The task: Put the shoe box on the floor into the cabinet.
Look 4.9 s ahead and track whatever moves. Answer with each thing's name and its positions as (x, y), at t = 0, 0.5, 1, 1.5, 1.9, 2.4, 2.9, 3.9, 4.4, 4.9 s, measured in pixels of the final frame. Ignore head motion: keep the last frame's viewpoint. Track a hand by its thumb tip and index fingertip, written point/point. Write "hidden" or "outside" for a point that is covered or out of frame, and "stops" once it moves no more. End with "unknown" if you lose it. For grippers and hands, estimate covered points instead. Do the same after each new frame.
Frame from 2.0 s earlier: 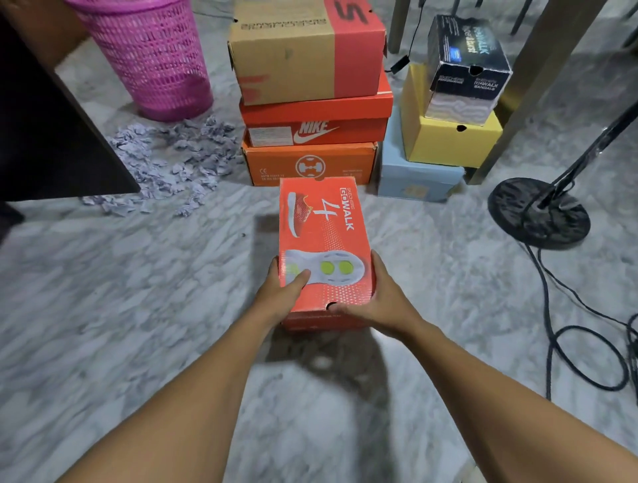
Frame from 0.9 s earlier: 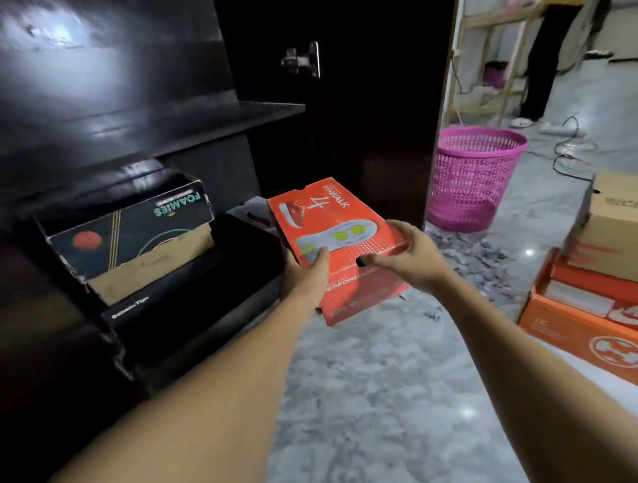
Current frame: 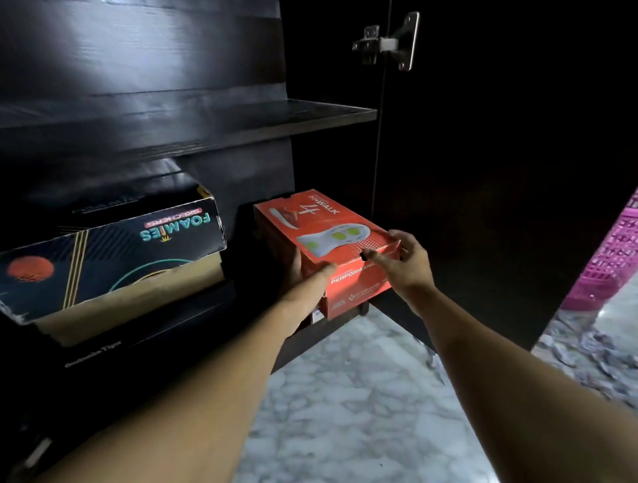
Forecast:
red GoWalk 4 shoe box: (327, 247) (318, 232) (310, 225) (319, 230) stops
tan and red Skechers shoe box: outside outside outside outside outside outside outside outside (572, 453) outside
left hand: (337, 261)/(302, 243) (326, 243)/(294, 234) (314, 235)/(287, 230) (407, 263)/(400, 270) outside outside outside outside outside outside
right hand: (365, 253)/(386, 236) (347, 256)/(367, 239) (335, 253)/(351, 239) (443, 276)/(449, 259) outside outside outside outside outside outside

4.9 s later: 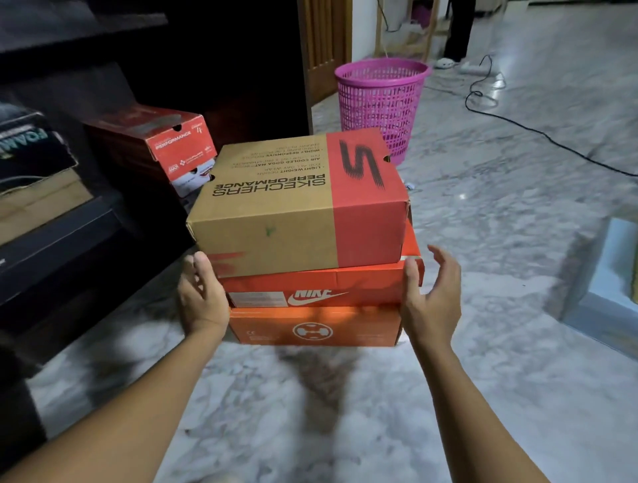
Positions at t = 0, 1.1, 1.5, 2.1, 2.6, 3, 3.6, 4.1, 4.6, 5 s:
tan and red Skechers shoe box: (301, 204) (159, 101) outside outside outside outside outside stops
red Nike shoe box: (319, 286) (319, 286) (319, 286) (319, 286) (319, 286) (319, 286) (319, 286) (319, 240) (316, 245) (310, 242)
left hand: (195, 252)/(208, 261) (27, 129)/(38, 148) outside outside outside outside (39, 99)/(24, 85) (256, 222)/(234, 215) (252, 254)/(227, 259) (246, 258)/(229, 264)
right hand: (412, 259)/(425, 244) (222, 76)/(260, 35) outside outside outside outside (108, 85)/(133, 74) (312, 227)/(338, 207) (343, 252)/(387, 224) (340, 250)/(398, 227)

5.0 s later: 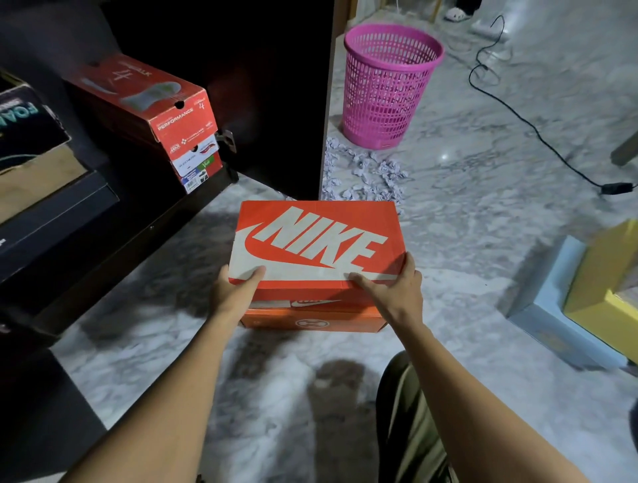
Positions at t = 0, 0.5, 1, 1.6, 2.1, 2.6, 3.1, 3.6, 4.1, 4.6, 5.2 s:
red Nike shoe box: (319, 251) (237, 189) hidden outside outside outside outside stops
orange Dr. Osha shoe box: (313, 320) (313, 320) (313, 320) (313, 320) (313, 320) (313, 320) (313, 320) (313, 320) (313, 277) (310, 289) (288, 272)
left hand: (263, 267)/(245, 267) (163, 222)/(129, 222) outside unknown
right hand: (351, 274)/(399, 251) (295, 215)/(348, 174) outside outside outside outside outside (298, 222)/(310, 201) (348, 302)/(377, 280) (353, 312)/(380, 297) (334, 288)/(366, 249)

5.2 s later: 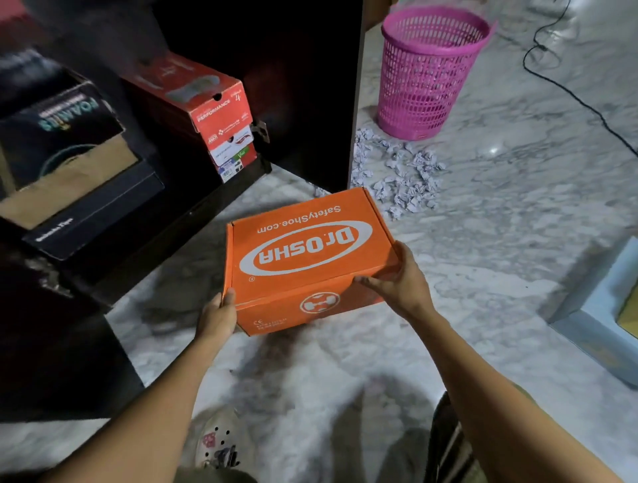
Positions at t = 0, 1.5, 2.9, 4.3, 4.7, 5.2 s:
orange Dr. Osha shoe box: (309, 259) outside outside stops
yellow shoe box: (630, 311) (630, 311) (630, 311) (630, 311) outside outside
light blue shoe box: (601, 314) (601, 314) (601, 314) (601, 314) (614, 331) (570, 333)
right hand: (355, 277)/(391, 241) outside outside outside outside (610, 361)/outside

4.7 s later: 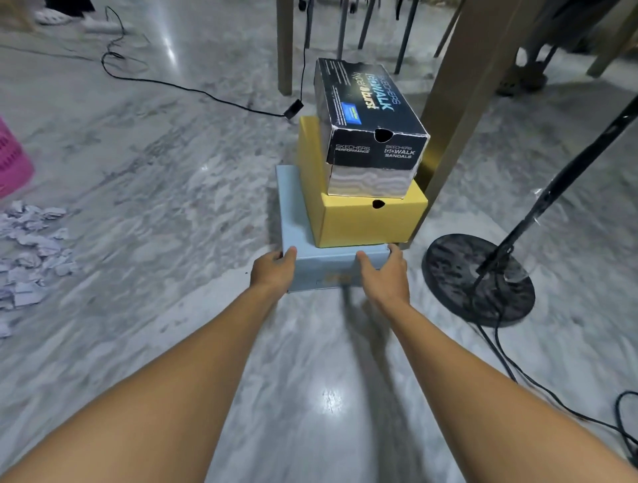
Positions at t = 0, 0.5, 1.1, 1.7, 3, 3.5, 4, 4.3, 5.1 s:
black and white Skechers shoe box: (369, 124) (341, 147) (95, 241) outside hidden hidden hidden hidden hidden
yellow shoe box: (359, 199) (337, 227) (196, 317) (57, 397) (32, 330) stops
light blue shoe box: (324, 251) (299, 284) (167, 401) outside (92, 465) stops
left hand: (292, 247)/(293, 256) (253, 289)/(254, 285) outside/(43, 472) outside unknown
right hand: (362, 250)/(389, 243) (336, 288)/(364, 278) (175, 443)/(225, 394) outside/(81, 472) unknown

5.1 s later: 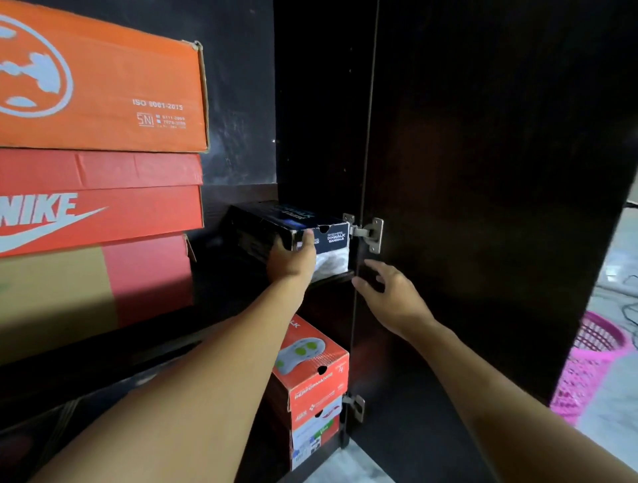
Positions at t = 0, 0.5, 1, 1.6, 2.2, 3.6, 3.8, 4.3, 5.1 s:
black and white Skechers shoe box: (297, 239) (284, 246) stops
yellow shoe box: outside outside outside outside outside (360, 211) (338, 206) (312, 211) (293, 199)
left hand: (307, 228)/(288, 233) (483, 419)/(442, 387) outside outside outside (374, 181)/(341, 186) (333, 159)/(300, 175) (309, 158)/(293, 155) (293, 167)/(270, 162)
right hand: (354, 276)/(366, 257) outside/(562, 463) outside outside outside (492, 228)/(526, 195) (419, 198)/(454, 175) (344, 202)/(366, 179) (371, 219)/(385, 200)

